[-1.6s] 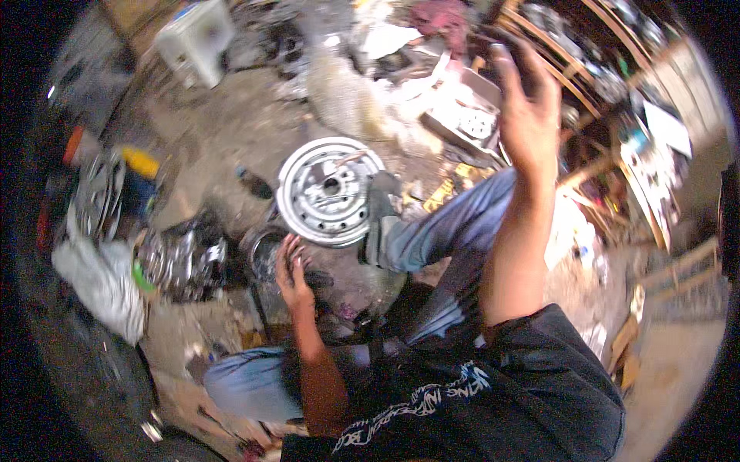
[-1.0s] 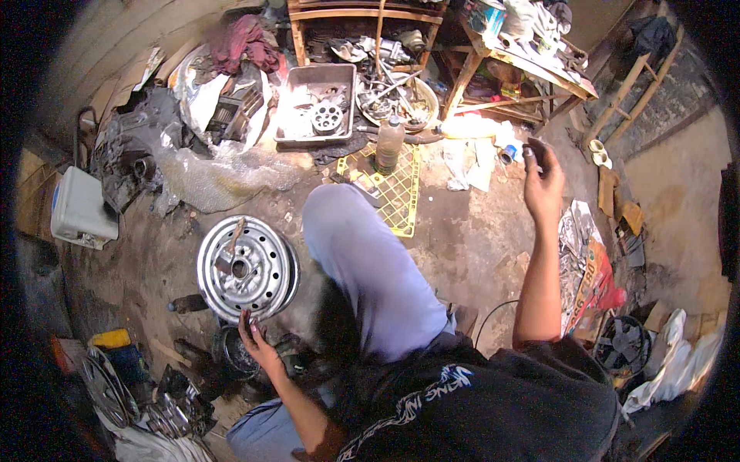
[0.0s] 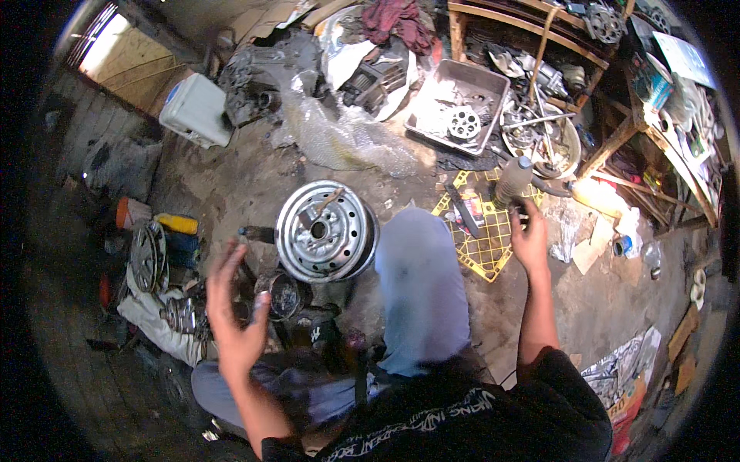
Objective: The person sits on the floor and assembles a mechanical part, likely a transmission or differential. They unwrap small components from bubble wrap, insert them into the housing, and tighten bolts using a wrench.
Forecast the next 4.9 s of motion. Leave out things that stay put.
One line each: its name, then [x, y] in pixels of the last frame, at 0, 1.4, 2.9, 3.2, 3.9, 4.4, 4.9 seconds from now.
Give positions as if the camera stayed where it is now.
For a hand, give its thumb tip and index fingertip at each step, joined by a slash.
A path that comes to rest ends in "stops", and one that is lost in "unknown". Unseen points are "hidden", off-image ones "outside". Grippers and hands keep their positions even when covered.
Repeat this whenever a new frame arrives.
large clear bubble wrap sheet: [341, 139] [336, 147] [384, 182] [388, 180] [381, 189] [369, 167] [375, 188]
left hand: [266, 291]/[241, 250] [341, 217]/[348, 182] [342, 132]/[333, 131] [339, 138]/[333, 133] [327, 127]/[325, 131] [316, 131]/[305, 123] [346, 152]/[342, 131]
right hand: [514, 214]/[519, 200] [389, 150]/[397, 142] [367, 132]/[368, 121] [375, 122]/[378, 126] [346, 136]/[353, 131] [383, 126]/[383, 119] [360, 147]/[364, 130]

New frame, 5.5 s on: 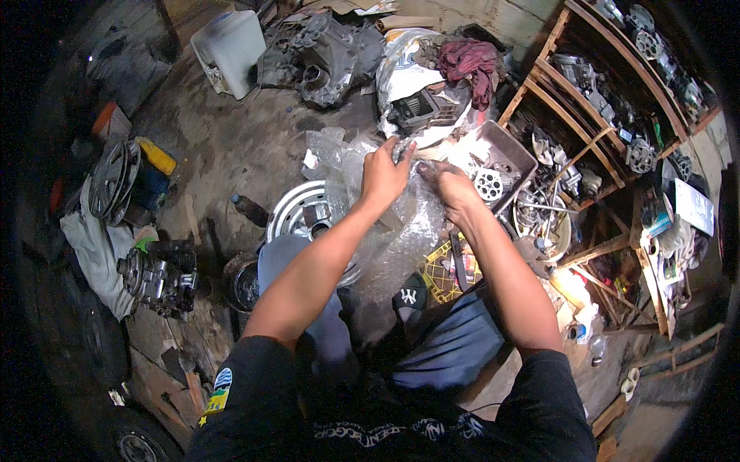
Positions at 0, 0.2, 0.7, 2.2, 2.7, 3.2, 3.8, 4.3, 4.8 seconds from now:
large clear bubble wrap sheet: [393, 219] [393, 219] [394, 219] [357, 167] [355, 159] [348, 171] [364, 187] [359, 209] [359, 209]
small crumpled scrap of bubble wrap: hidden hidden hidden hidden hidden hidden hidden [482, 207] [508, 256]
left hand: [415, 143]/[395, 142] [416, 149]/[400, 144] [401, 154]/[393, 143] [409, 192]/[417, 164] [404, 190]/[414, 178] [389, 157]/[392, 147] [473, 207]/[470, 199] [478, 215]/[472, 224] [497, 234]/[491, 227]
right hand: [419, 166]/[413, 164] [424, 167]/[417, 165] [423, 180]/[417, 181] [458, 148]/[452, 149] [456, 173]/[454, 179] [461, 190]/[458, 198] [506, 167]/[503, 163] [514, 164]/[507, 165] [534, 169]/[533, 166]

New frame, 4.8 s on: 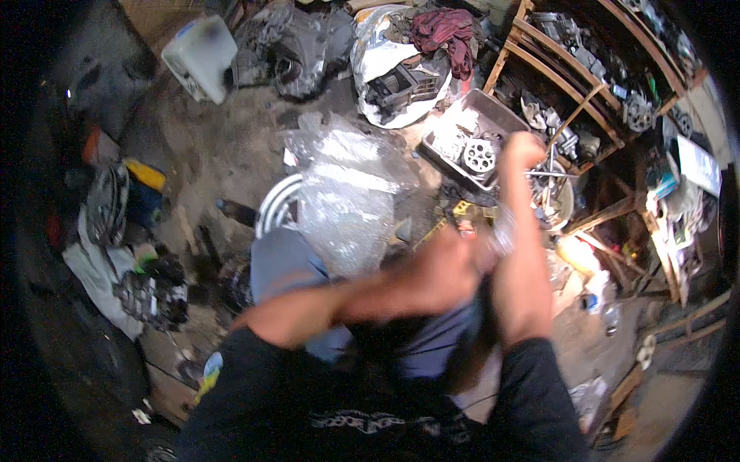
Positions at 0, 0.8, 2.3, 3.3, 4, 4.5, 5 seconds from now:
small crumpled scrap of bubble wrap: [499, 231] [446, 153] hidden [194, 309] [193, 303] [195, 299] [153, 293]
left hand: [478, 212]/[472, 204] [426, 153]/[433, 155] [36, 288]/[36, 240] [127, 283]/[126, 262] [180, 311]/[172, 292] [193, 313]/[184, 296] [146, 287]/[150, 282]
right hand: [521, 133]/[519, 131] [478, 119]/[468, 118] [293, 160]/[280, 145] [188, 306]/[191, 308] [196, 284]/[204, 289] [198, 287]/[199, 294] [160, 297]/[152, 285]

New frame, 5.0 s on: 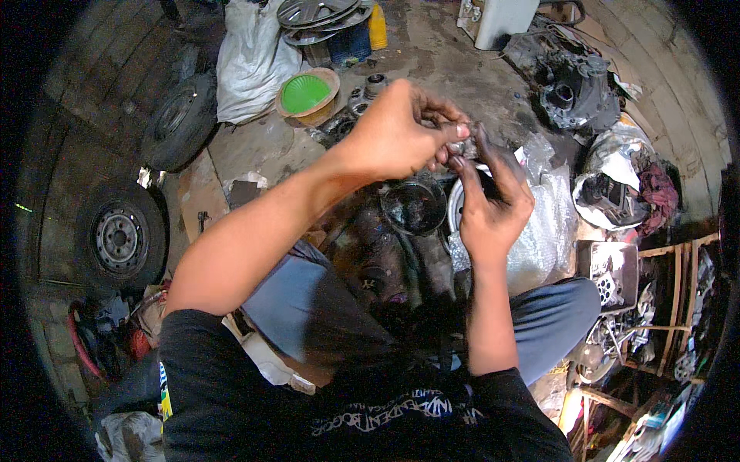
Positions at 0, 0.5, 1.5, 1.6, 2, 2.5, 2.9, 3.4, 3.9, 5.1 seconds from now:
small crumpled scrap of bubble wrap: [461, 147] [379, 181] [376, 167] stops
left hand: [468, 135]/[464, 134] [385, 76]/[375, 64] [393, 86]/[384, 73] [393, 85]/[382, 72] stops
right hand: [466, 160]/[477, 144] [387, 185]/[397, 188] [377, 173]/[385, 176] [375, 172]/[385, 176] [371, 178]/[375, 172] [377, 176]/[383, 168] [375, 171]/[382, 170] [381, 177]/[385, 173] [382, 168]/[392, 174] [380, 166]/[390, 165]

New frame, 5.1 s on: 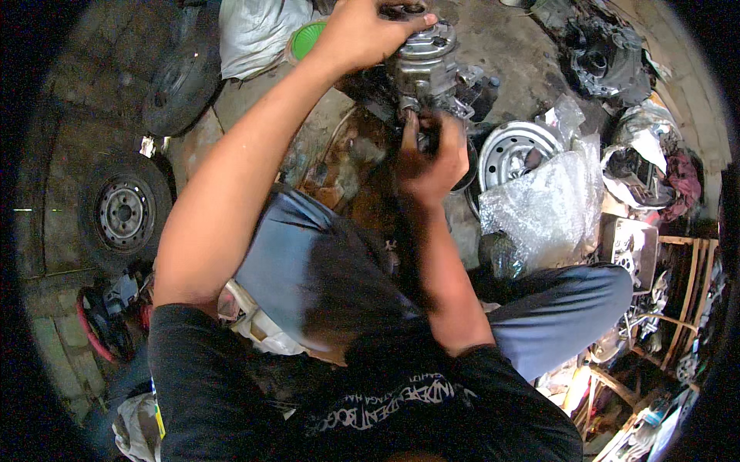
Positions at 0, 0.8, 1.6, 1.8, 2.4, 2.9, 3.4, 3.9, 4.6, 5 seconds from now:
small crumpled scrap of bubble wrap: [409, 109] [405, 109] [448, 115] [446, 113] [467, 132] [522, 138] [533, 183] hidden hidden hidden
left hand: [432, 15]/[410, 8] [435, 14]/[414, 1] [431, 2]/outside [433, 9]/[414, 1] [427, 14]/[402, 5] [430, 11]/[405, 7] outside outside [511, 225]/[511, 206] [509, 238]/[508, 213]
right hand: [413, 113]/[425, 113] [404, 128]/[407, 111] [442, 123]/[462, 109] [442, 119]/[459, 108] [473, 150]/[482, 145] [527, 152]/[527, 149] [528, 182]/[528, 183] [580, 213]/[584, 203] [518, 247]/[530, 232] [543, 237]/[543, 227]

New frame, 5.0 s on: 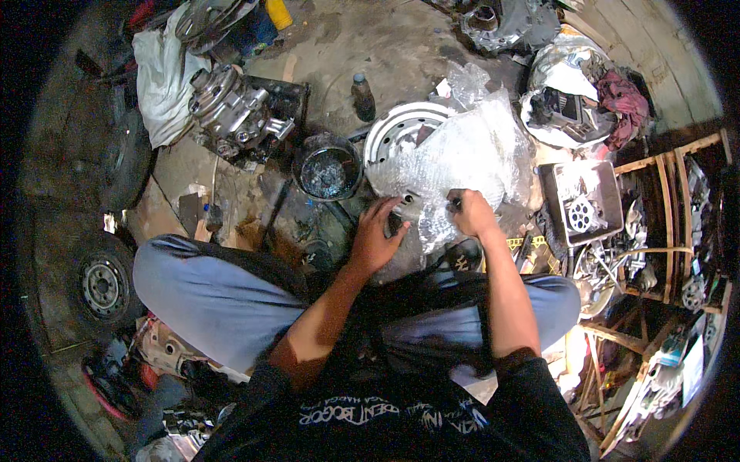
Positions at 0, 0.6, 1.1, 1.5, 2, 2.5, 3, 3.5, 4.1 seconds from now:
large clear bubble wrap sheet: [462, 162] [443, 175] [453, 170] [437, 166] [434, 174] [438, 174] [437, 173] [445, 174] [452, 176]
left hand: [405, 225]/[396, 200] [384, 209]/[377, 198] [391, 200]/[394, 197] [411, 210]/[397, 181] [412, 208]/[408, 200] [410, 210]/[408, 199] [399, 210]/[401, 196] [411, 212]/[409, 199] [413, 190]/[418, 169]
right hand: [454, 212]/[453, 202] [444, 213]/[439, 203] [408, 210]/[404, 190] [426, 184]/[423, 182] [422, 213]/[417, 191] [431, 209]/[421, 190] [421, 210]/[417, 201] [432, 211]/[425, 203] [455, 178]/[455, 178]

